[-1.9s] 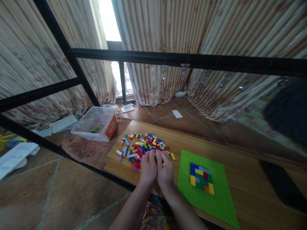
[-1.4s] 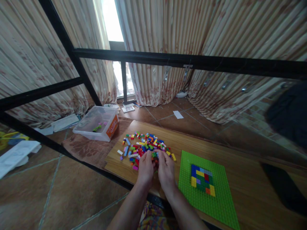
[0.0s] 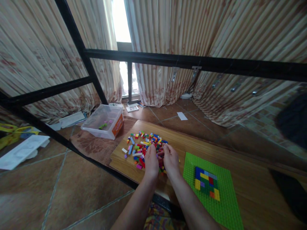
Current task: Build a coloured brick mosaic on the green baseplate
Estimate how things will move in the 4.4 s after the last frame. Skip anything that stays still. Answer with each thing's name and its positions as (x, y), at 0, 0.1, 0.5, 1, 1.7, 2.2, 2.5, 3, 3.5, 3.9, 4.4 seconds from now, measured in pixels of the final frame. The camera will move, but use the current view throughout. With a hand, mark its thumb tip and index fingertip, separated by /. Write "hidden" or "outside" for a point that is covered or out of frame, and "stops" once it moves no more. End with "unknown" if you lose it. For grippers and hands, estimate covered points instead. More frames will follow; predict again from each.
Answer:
long white brick: hidden hidden hidden hidden hidden hidden (156, 148) (173, 168) (176, 169) (173, 169) (164, 151)
light blue brick: hidden hidden (168, 150) (180, 157) (200, 173) (202, 178) (193, 180) (182, 176) (187, 179) (183, 177) (171, 156)
left hand: (154, 145)/(159, 145) (153, 145)/(158, 143) (156, 149)/(157, 145) (157, 147)/(156, 140) (142, 143)/(146, 142) (141, 140)/(144, 140) (158, 146)/(155, 148) (174, 167)/(170, 169) (141, 144)/(141, 146) (142, 138)/(141, 136) (143, 134)/(142, 133)

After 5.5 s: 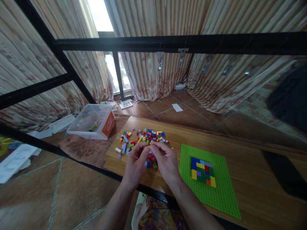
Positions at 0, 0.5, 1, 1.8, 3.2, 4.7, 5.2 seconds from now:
grey brick: (173, 176) (173, 176) (173, 176) (173, 176) (173, 176) (178, 186) (243, 223)
small lime green brick: (148, 147) (151, 153) (151, 153) (152, 155) (117, 155) (166, 186) (174, 173)
left hand: (151, 149)/(150, 146) (156, 153)/(152, 151) (156, 153)/(154, 152) (158, 158)/(156, 153) (121, 157)/(119, 152) (172, 193)/(165, 182) (176, 177)/(174, 170)
right hand: (151, 146)/(148, 145) (155, 149)/(150, 151) (158, 149)/(154, 150) (155, 153)/(155, 156) (136, 140)/(131, 142) (183, 192)/(177, 185) outside/(243, 218)

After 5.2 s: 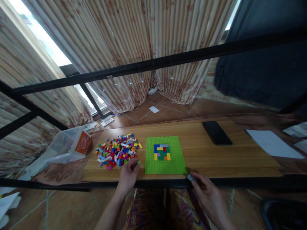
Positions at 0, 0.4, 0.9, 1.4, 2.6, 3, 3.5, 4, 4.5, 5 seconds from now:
grey brick: (190, 178) (199, 183) (216, 194) (203, 178) (157, 149) stops
left hand: (139, 164)/(139, 160) (139, 156)/(140, 151) (163, 159)/(160, 151) (163, 160)/(160, 151) (154, 162)/(148, 145) (155, 161)/(150, 144) (155, 161)/(149, 144) (155, 162)/(150, 145) (154, 161)/(149, 146) (155, 165)/(158, 152)
right hand: (192, 180)/(189, 174) (203, 186)/(198, 181) (222, 200)/(216, 193) (208, 183)/(203, 177) (155, 152)/(157, 148) (158, 151)/(155, 147) (157, 151)/(155, 149) (157, 151)/(155, 149) (157, 152)/(154, 149) (150, 141)/(149, 140)

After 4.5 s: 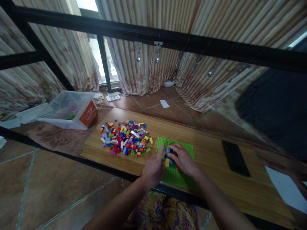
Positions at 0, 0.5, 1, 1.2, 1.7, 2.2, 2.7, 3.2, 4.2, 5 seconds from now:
light blue brick: hidden hidden hidden hidden hidden hidden (145, 131) (160, 154) (179, 151) (146, 143)
left hand: (163, 163)/(163, 145) (162, 167)/(170, 155) (166, 167)/(170, 157) (167, 169)/(170, 160) (167, 169)/(170, 162) (168, 168)/(172, 159) (168, 169)/(172, 161) unknown
right hand: (168, 154)/(166, 149) (166, 140)/(162, 138) (150, 142)/(150, 140) (151, 141)/(149, 140) (150, 140)/(148, 140) (143, 136)/(138, 132) (146, 133)/(143, 132) (162, 158)/(156, 150) (184, 154)/(181, 153) (147, 144)/(147, 144)

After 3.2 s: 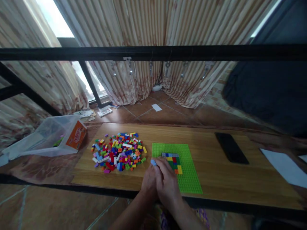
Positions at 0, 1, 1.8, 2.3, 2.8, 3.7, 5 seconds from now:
long white brick: (127, 145) (127, 145) (127, 145) (127, 146) (149, 143) (169, 154) (171, 154)
light blue brick: (153, 163) (174, 155) (141, 153) stops
right hand: (156, 167)/(149, 159) (180, 157)/(176, 156) (141, 155)/(142, 154) (128, 148)/(130, 149) (150, 147)/(149, 143) (172, 153)/(168, 153) (174, 150)/(170, 149)

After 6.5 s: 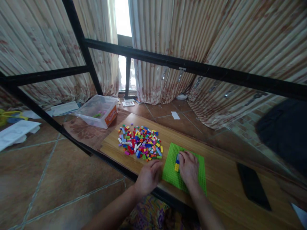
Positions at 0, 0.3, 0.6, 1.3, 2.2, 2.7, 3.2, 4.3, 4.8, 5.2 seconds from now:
dark blue brick: hidden hidden hidden (164, 153) (182, 159) stops
left hand: (158, 171)/(164, 165) (155, 166)/(159, 164) (156, 167)/(159, 165) (156, 166)/(160, 163) (155, 165)/(158, 161) (155, 165)/(158, 161) (155, 165)/(159, 161) (155, 165)/(158, 162) (155, 165)/(159, 162) (155, 167)/(159, 165)
right hand: (180, 155)/(178, 152) (162, 152)/(160, 150) (156, 149)/(155, 148) (168, 155)/(164, 150) (189, 160)/(185, 158) (188, 158)/(184, 157) (189, 156)/(191, 153) (192, 155)/(186, 155) (187, 157)/(185, 157) (184, 157)/(183, 155)

